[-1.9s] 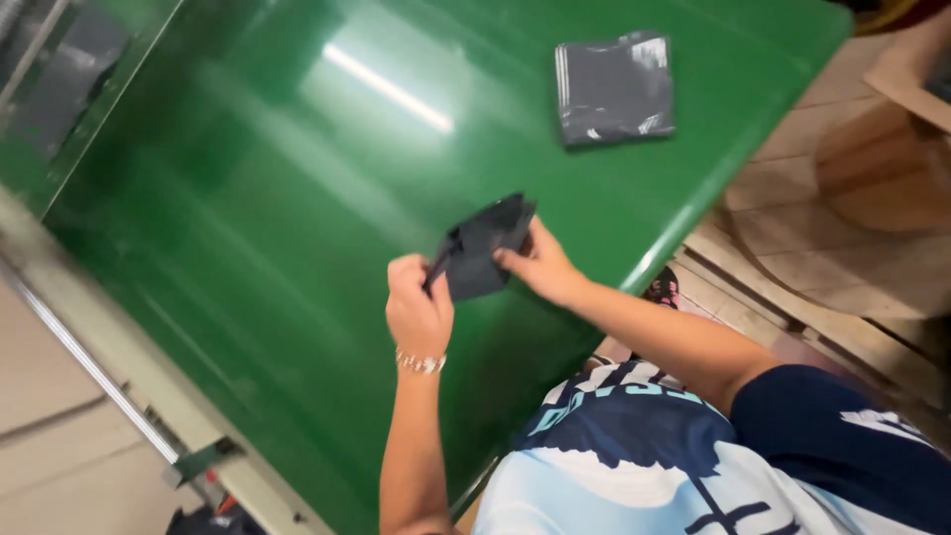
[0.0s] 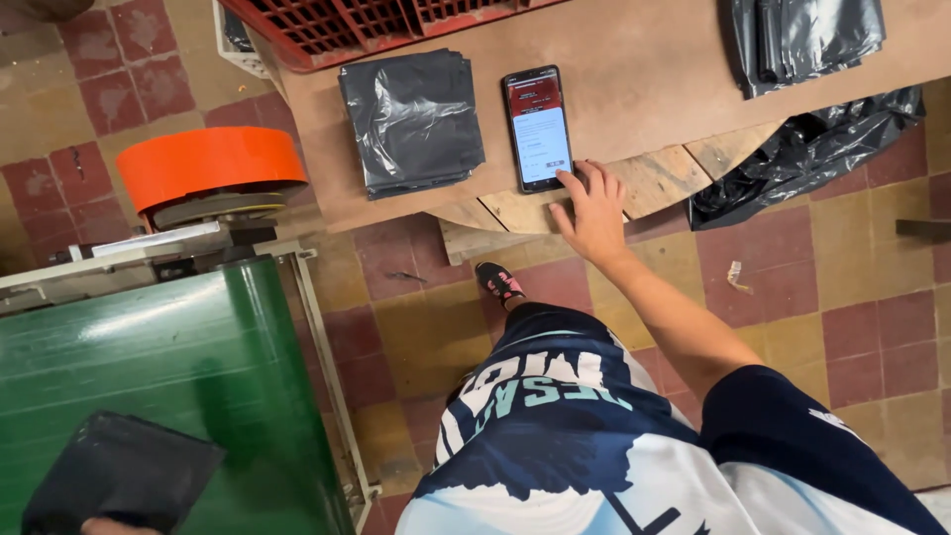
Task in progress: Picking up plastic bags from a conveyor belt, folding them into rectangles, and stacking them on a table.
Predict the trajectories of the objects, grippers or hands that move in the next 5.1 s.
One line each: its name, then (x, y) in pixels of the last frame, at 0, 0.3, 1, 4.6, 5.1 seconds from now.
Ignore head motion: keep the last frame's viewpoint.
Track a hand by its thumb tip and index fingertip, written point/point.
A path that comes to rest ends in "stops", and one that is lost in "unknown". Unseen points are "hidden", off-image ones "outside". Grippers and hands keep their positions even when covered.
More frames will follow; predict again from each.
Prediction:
folded black plastic bag: hidden hidden (413, 216) (396, 113) (396, 113)
right hand: (552, 206)/(557, 173) (554, 202)/(566, 169) (442, 224)/(453, 177) (556, 177)/(533, 172) (424, 347)/(410, 353)

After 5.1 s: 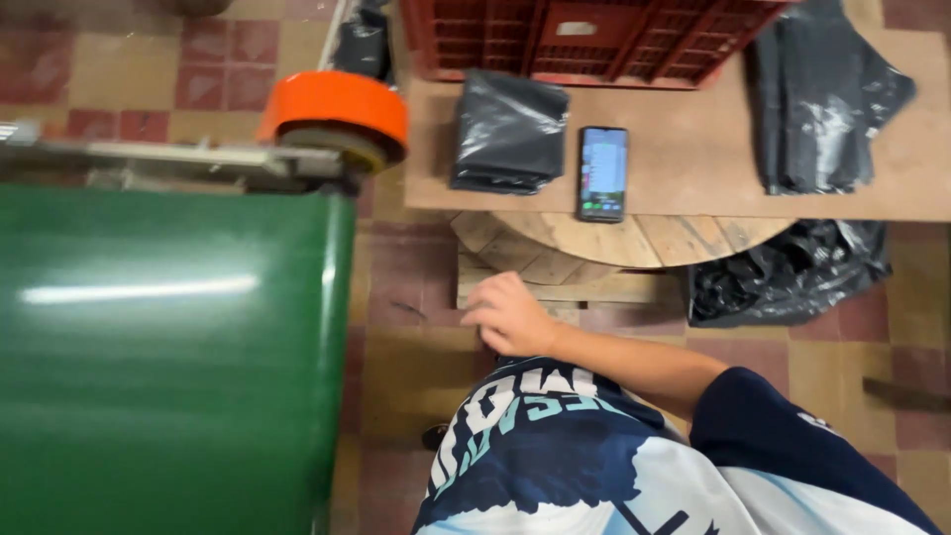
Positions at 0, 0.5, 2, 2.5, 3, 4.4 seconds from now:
glossy black plastic bag: hidden hidden (107, 391) (107, 380) (107, 380) (59, 352)
right hand: (481, 321)/(466, 323) outside (309, 360)/(315, 338) (306, 296)/(316, 269) (307, 316)/(311, 282) outside

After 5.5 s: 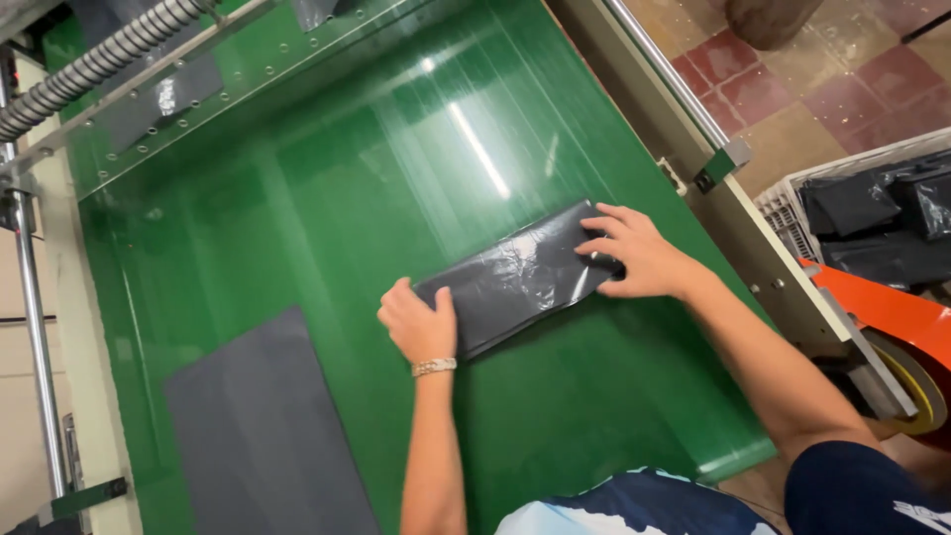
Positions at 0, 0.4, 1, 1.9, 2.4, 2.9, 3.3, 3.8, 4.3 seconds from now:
glossy black plastic bag: (516, 279) (518, 279) (548, 345) (555, 371) stops
black plastic bag: (267, 434) (267, 434) (267, 434) (267, 434) (286, 484) (290, 400) (325, 392) (304, 402) (295, 435)
left hand: (446, 295)/(407, 281) (510, 302)/(469, 264) (548, 397)/(533, 396) (496, 511)/(455, 466) outside (65, 470)/(134, 444) (197, 409)/(194, 419) (139, 437)/(212, 417) outside/(198, 517)
right hand: (600, 290)/(581, 254) (527, 276)/(527, 223) (543, 422)/(525, 404) (560, 450)/(562, 414) outside (257, 392)/(269, 400) (277, 350)/(275, 311) (259, 370)/(248, 355) (331, 458)/(309, 461)

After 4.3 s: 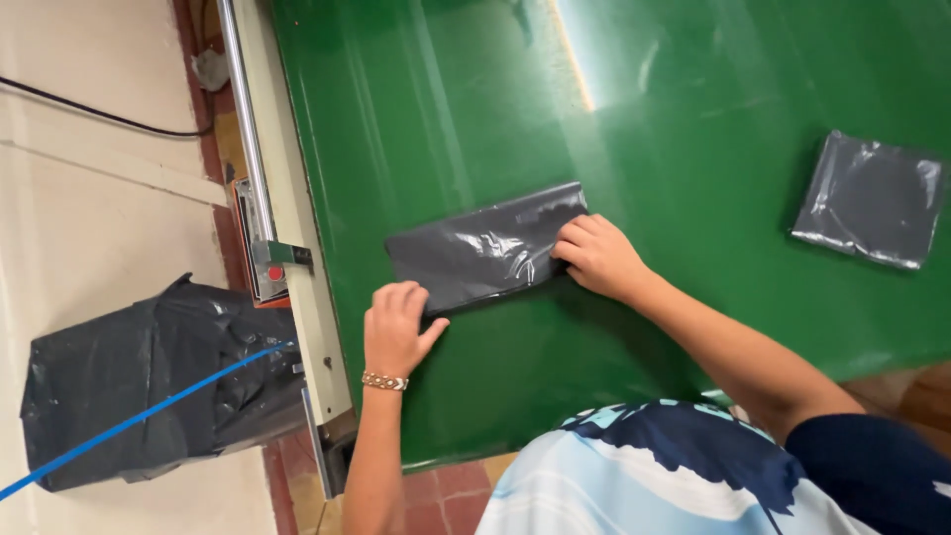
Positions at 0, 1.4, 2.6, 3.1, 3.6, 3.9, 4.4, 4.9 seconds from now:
black plastic bag: (487, 250) (649, 222) (684, 144) (755, 208) (838, 282) outside outside outside
left hand: (446, 320)/(424, 292) (692, 229)/(669, 217) (846, 182)/(839, 154) unknown
right hand: (568, 263)/(559, 255) (752, 259)/(794, 228) outside outside outside outside outside outside

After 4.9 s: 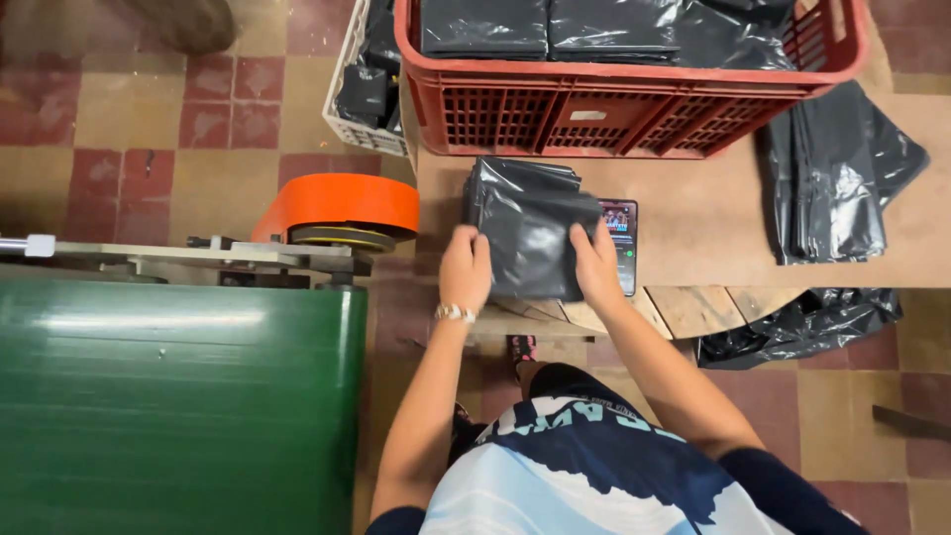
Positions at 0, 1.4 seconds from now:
black plastic bag: (535, 242) (521, 209)
left hand: (483, 237)/(482, 236) (520, 198)/(477, 171)
right hand: (575, 222)/(583, 202) (552, 184)/(564, 187)

